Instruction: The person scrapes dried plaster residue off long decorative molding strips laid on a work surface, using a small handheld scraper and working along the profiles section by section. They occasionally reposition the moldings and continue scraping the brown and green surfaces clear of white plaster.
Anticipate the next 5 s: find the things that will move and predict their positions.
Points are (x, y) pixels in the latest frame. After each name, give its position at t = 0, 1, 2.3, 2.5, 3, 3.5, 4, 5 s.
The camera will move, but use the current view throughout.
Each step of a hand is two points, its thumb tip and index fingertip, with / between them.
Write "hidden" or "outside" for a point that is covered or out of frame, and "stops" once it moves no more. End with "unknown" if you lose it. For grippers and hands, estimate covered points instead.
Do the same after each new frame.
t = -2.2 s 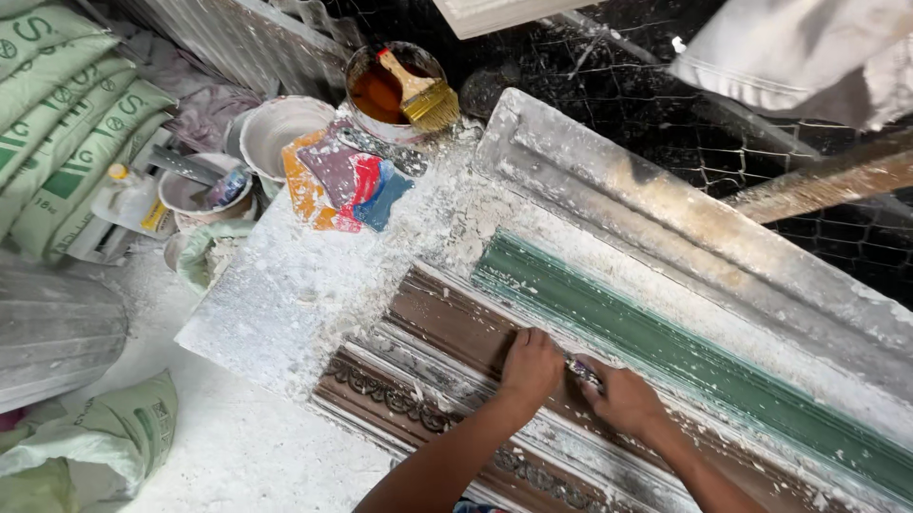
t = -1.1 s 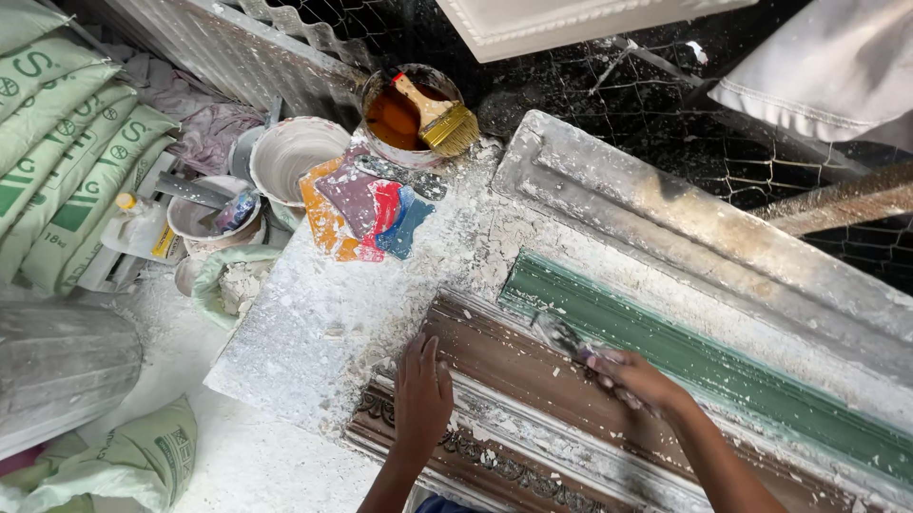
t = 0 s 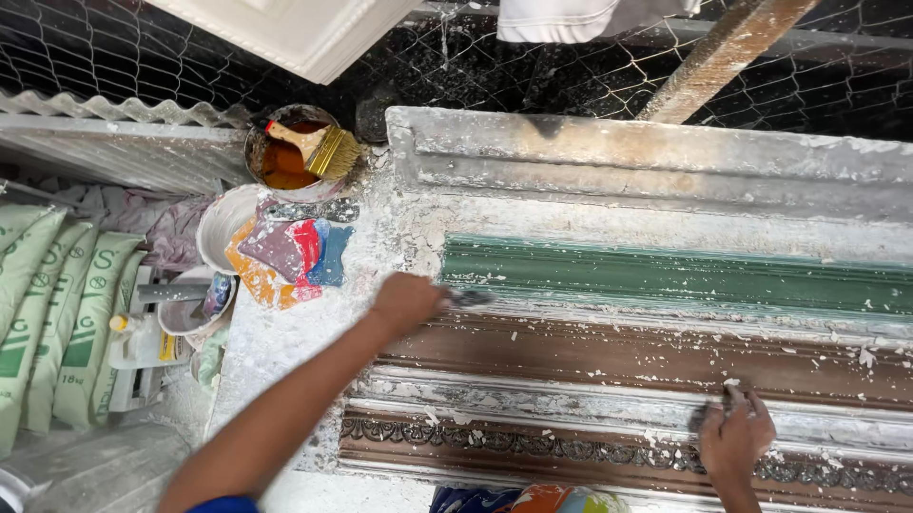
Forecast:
small metal scraper: (459, 298) (465, 299) (688, 337) (496, 300) (732, 315) (734, 310) (684, 335) (874, 331)
left hand: (446, 307)/(438, 298) (454, 309)/(451, 299) (658, 346)/(662, 344) (504, 305)/(505, 283) (714, 318)/(701, 312) (725, 314)/(709, 303) (655, 336)/(692, 320) (846, 344)/(831, 339)
right hand: (711, 406)/(730, 382) (702, 412)/(720, 389) (740, 431)/(753, 405) (734, 425)/(750, 404) (762, 420)/(787, 394) (876, 437)/(897, 412) (876, 442)/(893, 418) (877, 444)/(891, 422)

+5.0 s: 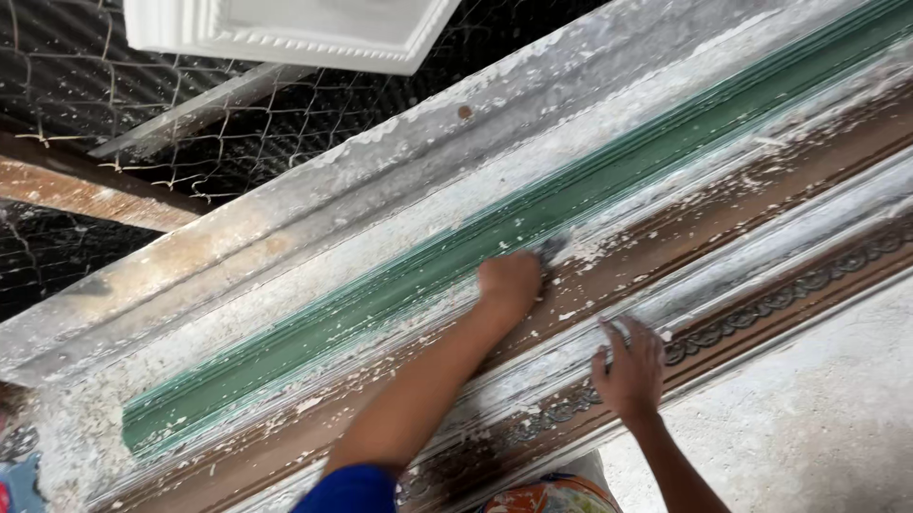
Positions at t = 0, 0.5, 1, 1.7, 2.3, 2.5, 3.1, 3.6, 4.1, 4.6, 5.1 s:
small metal scraper: (545, 252) (389, 327) (567, 222) (678, 204) (488, 268) (650, 185) (522, 248) (681, 174) (697, 165) (664, 183) (837, 90)
left hand: (526, 279)/(523, 277) (381, 339)/(376, 317) (545, 222)/(545, 219) (652, 214)/(646, 217) (481, 275)/(473, 267) (628, 205)/(614, 207) (513, 257)/(502, 254) (667, 194)/(665, 167) (679, 185)/(674, 183) (657, 189)/(650, 173) (826, 103)/(821, 92)
right hand: (602, 347)/(606, 320) (748, 259)/(754, 233) (749, 256)/(749, 229) (750, 254)/(748, 229) (742, 251)/(746, 230) (738, 258)/(744, 235) (851, 192)/(859, 167) (865, 190)/(868, 161) (855, 194)/(860, 168) (860, 199)/(866, 168) (879, 187)/(881, 159)

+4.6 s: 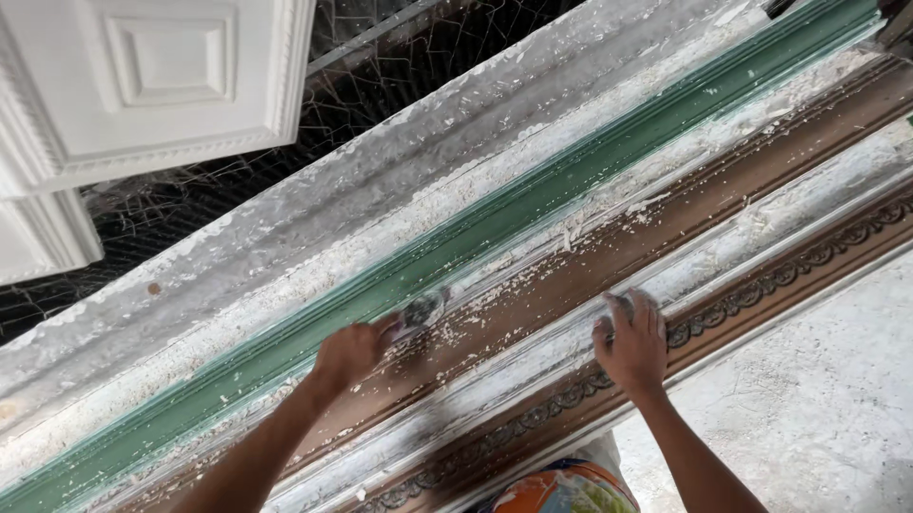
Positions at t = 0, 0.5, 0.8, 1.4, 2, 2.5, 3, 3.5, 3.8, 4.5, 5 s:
small metal scraper: (412, 316) (591, 211) (459, 290) (545, 243) (627, 194) (650, 182) (653, 182) (649, 191) (656, 186) (695, 185) (821, 167)
left hand: (398, 326)/(404, 305) (578, 226)/(581, 211) (442, 310)/(452, 281) (525, 263)/(522, 264) (606, 210)/(605, 197) (624, 200)/(630, 193) (643, 195)/(645, 186) (623, 205)/(631, 185) (644, 205)/(656, 183) (664, 215)/(681, 187) (790, 205)/(808, 171)
right hand: (603, 325)/(608, 294) (621, 313)/(627, 283) (742, 234)/(759, 202) (735, 238)/(748, 205) (735, 236)/(750, 205) (735, 238)/(750, 207) (733, 237)/(750, 208) (734, 238)/(750, 210) (732, 239)/(749, 212) (736, 240)/(753, 213) (715, 245)/(737, 213)

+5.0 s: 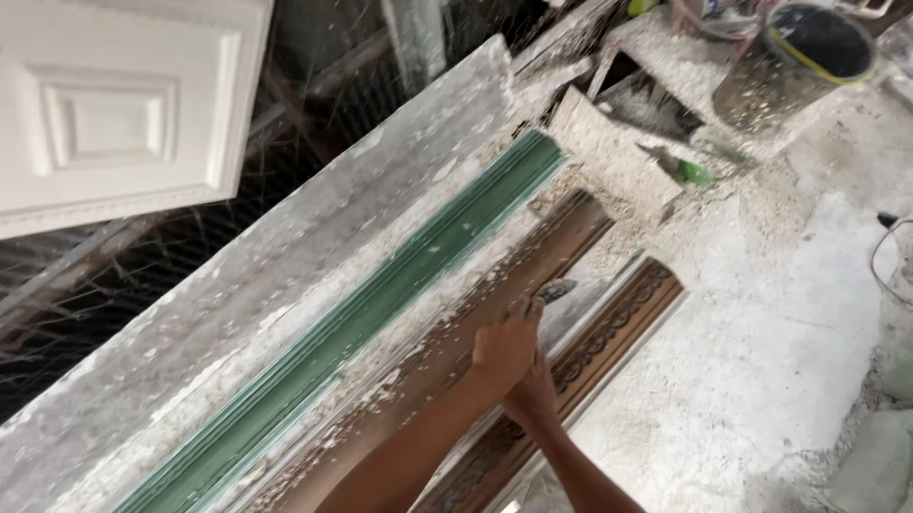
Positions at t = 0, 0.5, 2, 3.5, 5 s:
small metal scraper: (546, 295) (575, 286) outside outside outside
left hand: (530, 333)/(537, 299) (555, 319)/(566, 290) outside outside outside
right hand: (488, 374)/(503, 337) (650, 324)/(664, 316) outside outside outside

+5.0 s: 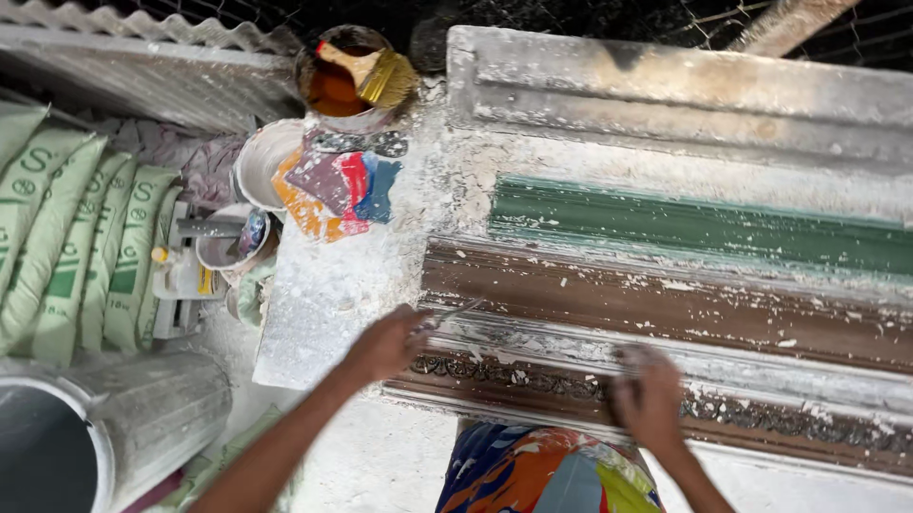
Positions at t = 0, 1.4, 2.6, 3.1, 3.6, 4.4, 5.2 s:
small metal scraper: (435, 321) (564, 313) (637, 330) (704, 353) (619, 343) (685, 325) (895, 373)
left hand: (427, 338)/(435, 314) (561, 323)/(584, 313) (621, 334)/(627, 329) (668, 353)/(672, 350) (587, 342)/(608, 323) (673, 328)/(645, 322) (875, 370)/(857, 359)
right hand: (619, 378)/(625, 349) (744, 389)/(761, 368) (773, 394)/(790, 373) (836, 394)/(853, 376) (822, 395)/(841, 380) (813, 394)/(832, 377) (901, 406)/outside

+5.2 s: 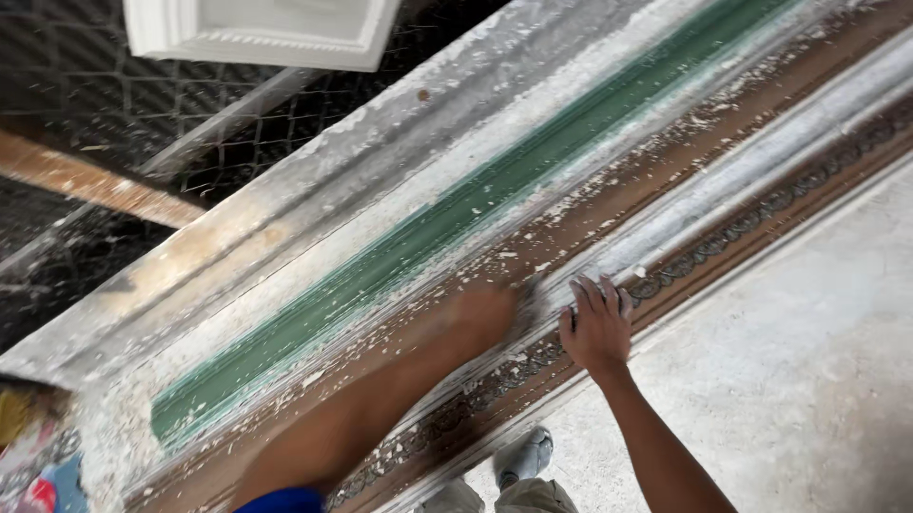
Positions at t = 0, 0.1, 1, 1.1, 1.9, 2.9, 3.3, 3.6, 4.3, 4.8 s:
small metal scraper: (525, 298) (576, 274) (596, 236) (562, 262) (458, 361) (671, 187) (619, 236) (599, 267) (637, 216) (763, 129)
left hand: (505, 311)/(501, 306) (553, 287)/(552, 278) (573, 251)/(586, 232) (542, 274)/(549, 257) (426, 392)/(448, 358) (642, 208)/(633, 213) (587, 263)/(605, 231) (597, 308)/(603, 258) (629, 223)/(618, 216) (752, 145)/(735, 144)
right hand: (566, 309)/(574, 283) (570, 311)/(580, 284) (573, 320)/(575, 296) (592, 319)/(593, 294) (675, 237)/(681, 210) (780, 165)/(782, 146) (776, 167)/(777, 141) (809, 136)/(819, 111) (891, 91)/(892, 66) outside

